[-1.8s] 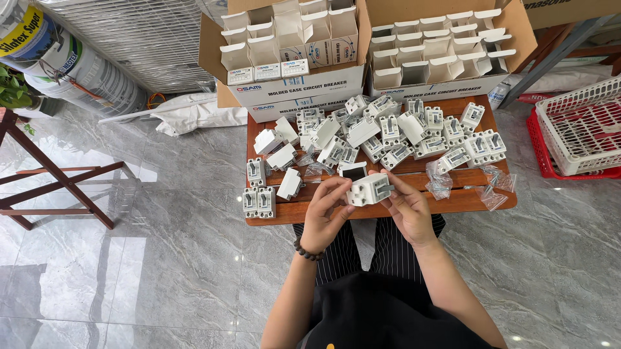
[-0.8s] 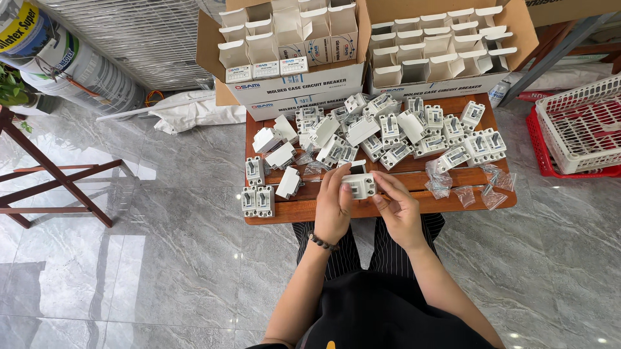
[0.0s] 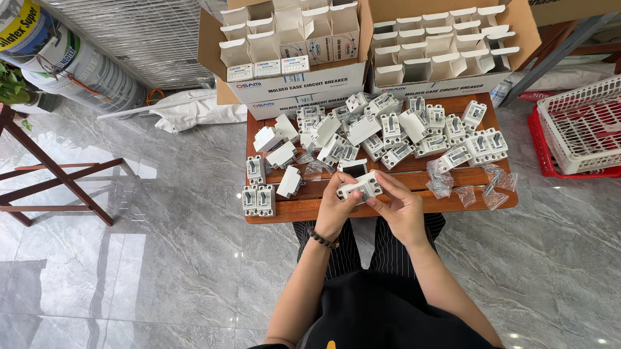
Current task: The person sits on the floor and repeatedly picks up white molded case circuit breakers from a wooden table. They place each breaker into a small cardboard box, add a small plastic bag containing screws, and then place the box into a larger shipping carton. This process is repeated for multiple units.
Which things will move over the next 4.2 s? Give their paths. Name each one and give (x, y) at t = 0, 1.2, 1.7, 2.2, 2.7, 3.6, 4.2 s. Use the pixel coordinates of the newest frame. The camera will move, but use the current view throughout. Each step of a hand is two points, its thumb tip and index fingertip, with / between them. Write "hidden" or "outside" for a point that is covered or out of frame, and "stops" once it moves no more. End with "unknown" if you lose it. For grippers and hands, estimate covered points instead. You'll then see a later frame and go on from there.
white circuit breaker: (359, 188) (363, 191) (366, 189) (365, 190) (340, 174) (341, 169) (352, 172)
left hand: (359, 188)/(354, 183) (349, 200)/(350, 172) (349, 201)/(346, 174) (339, 191)/(346, 184) (326, 177)/(326, 163) (339, 175)/(343, 166) (353, 176)/(358, 164)
right hand: (369, 200)/(377, 174) (377, 203)/(384, 178) (383, 199)/(386, 178) (384, 192)/(382, 188) (358, 185)/(359, 177) (358, 180)/(361, 162) (359, 181)/(362, 159)

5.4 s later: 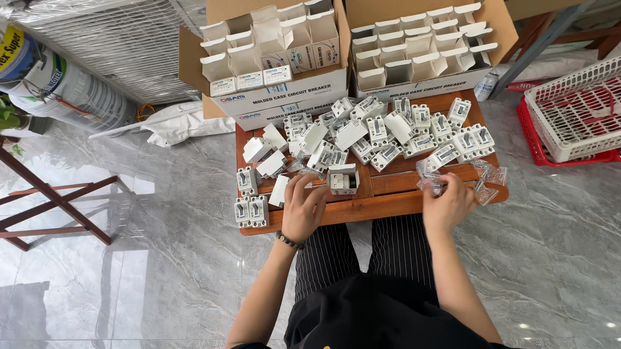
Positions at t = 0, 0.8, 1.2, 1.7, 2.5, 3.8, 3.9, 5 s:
small plastic bag of screws: (426, 171) (416, 173) (396, 161) (351, 189) (345, 190) (357, 200) (359, 203) (346, 207)
left hand: (322, 194)/(328, 188) (315, 202)/(322, 198) (328, 200)/(336, 196) (345, 190)/(346, 188) (338, 190)/(340, 191) (352, 206)/(361, 210) (357, 212)/(365, 217) (346, 210)/(341, 201)
right hand: (428, 183)/(441, 177) (398, 183)/(415, 172) (399, 163)/(402, 159) (358, 198)/(357, 184) (357, 195)/(355, 195) (361, 194)/(360, 185) (364, 194)/(360, 191) (353, 204)/(350, 199)

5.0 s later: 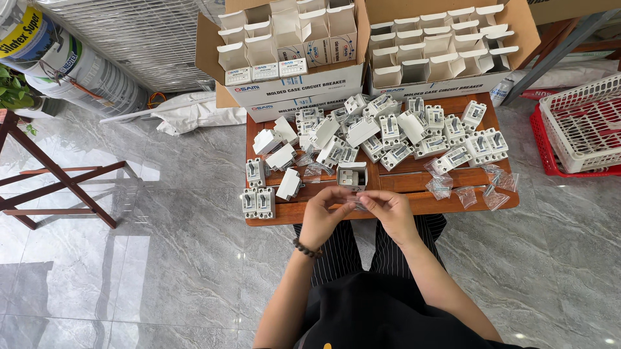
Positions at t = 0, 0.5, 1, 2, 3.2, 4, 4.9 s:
small white cardboard box: (352, 176) (356, 176) (357, 175) (353, 177) (355, 177) (354, 178) (319, 42)
small plastic bag of screws: (355, 199) (355, 177) hidden hidden hidden hidden hidden
left hand: (354, 203)/(349, 194) (353, 179)/(351, 176) (357, 178)/(355, 181) (338, 181)/(337, 167) (346, 182)/(353, 175) (347, 185)/(349, 179) (310, 52)/(320, 25)
right hand: (361, 197)/(358, 192) (362, 187)/(368, 164) (365, 187)/(372, 166) (360, 177)/(357, 174) (363, 181)/(360, 176) (360, 185)/(361, 183) (374, 210)/(372, 201)

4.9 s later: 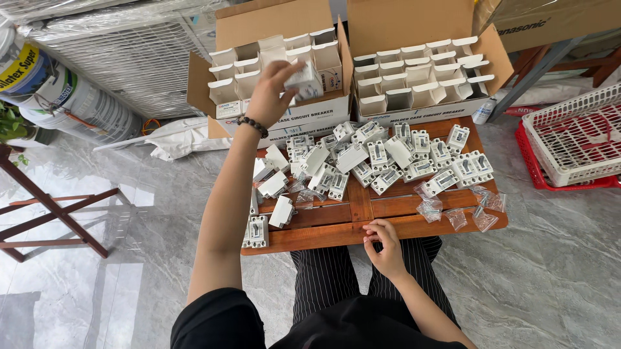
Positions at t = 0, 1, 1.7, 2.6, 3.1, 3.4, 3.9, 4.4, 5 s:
small white cardboard box: (302, 80) (307, 95) stops
small white cardboard box: (247, 85) (247, 81) (213, 90) (390, 209) (394, 202) stops
white circuit breaker: (441, 181) (441, 181) (441, 181) (441, 181) (441, 181) (441, 181) (438, 183) (442, 178) (368, 217)
left hand: (294, 88)/(303, 64) (272, 82)/(265, 83) (257, 115)/(245, 96) (375, 234)/(382, 223) (352, 232)/(357, 220) (346, 231)/(352, 220) (337, 234)/(345, 229) (338, 236)/(346, 232) (326, 218)/(339, 206)
right hand: (365, 237)/(362, 228) (366, 236)/(363, 233) (367, 236)/(365, 232) (381, 219)/(398, 202) (425, 211)/(425, 186) (455, 191)/(446, 171) (447, 191)/(442, 169) (446, 189)/(447, 169) (369, 230)/(372, 205)

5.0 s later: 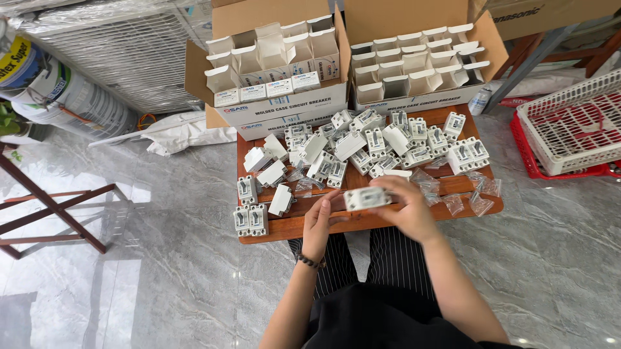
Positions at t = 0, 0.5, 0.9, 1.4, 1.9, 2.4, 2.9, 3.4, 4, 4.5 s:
white circuit breaker: (368, 199) (352, 216) (357, 213) (361, 210) (362, 212) (356, 213) (359, 210) (352, 212) (358, 211) (355, 215)
left hand: (326, 201)/(339, 189) (328, 209)/(333, 190) (330, 212)/(339, 197) (344, 220)/(340, 194) (337, 217)/(346, 200) (336, 219)/(339, 194) (346, 225)/(339, 196) (367, 215)/(340, 195) (340, 209)/(352, 202) (348, 212)/(349, 209)
right hand: (369, 212)/(372, 187) (358, 229)/(370, 194) (364, 223)/(371, 193) (367, 222)/(378, 194) (365, 224)/(378, 199) (365, 226)/(373, 199) (374, 218)/(376, 191) (362, 225)/(367, 201) (373, 219)/(376, 195) (372, 223)/(374, 198)

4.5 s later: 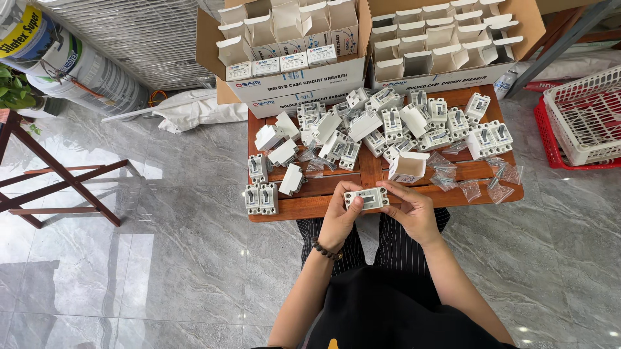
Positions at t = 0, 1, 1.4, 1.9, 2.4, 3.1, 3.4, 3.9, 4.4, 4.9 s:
white circuit breaker: (366, 199) (371, 195) (370, 190) (374, 195) (373, 199) (374, 202) (375, 200) (374, 191) (408, 165) (405, 160)
left hand: (359, 195)/(359, 192) (352, 210)/(348, 176) (347, 204)/(348, 178) (347, 194)/(362, 202) (348, 190)/(357, 213) (358, 216)/(355, 193) (357, 212)/(357, 187) (358, 200)/(354, 178) (396, 174)/(394, 151) (394, 170)/(394, 148)
right hand: (382, 207)/(386, 182) (382, 207)/(391, 180) (393, 200)/(394, 177) (393, 200)/(395, 190) (393, 189)/(393, 201) (389, 212)/(393, 184) (390, 211)/(396, 183) (394, 207)/(399, 191) (419, 175)/(422, 160) (416, 174)/(422, 155)

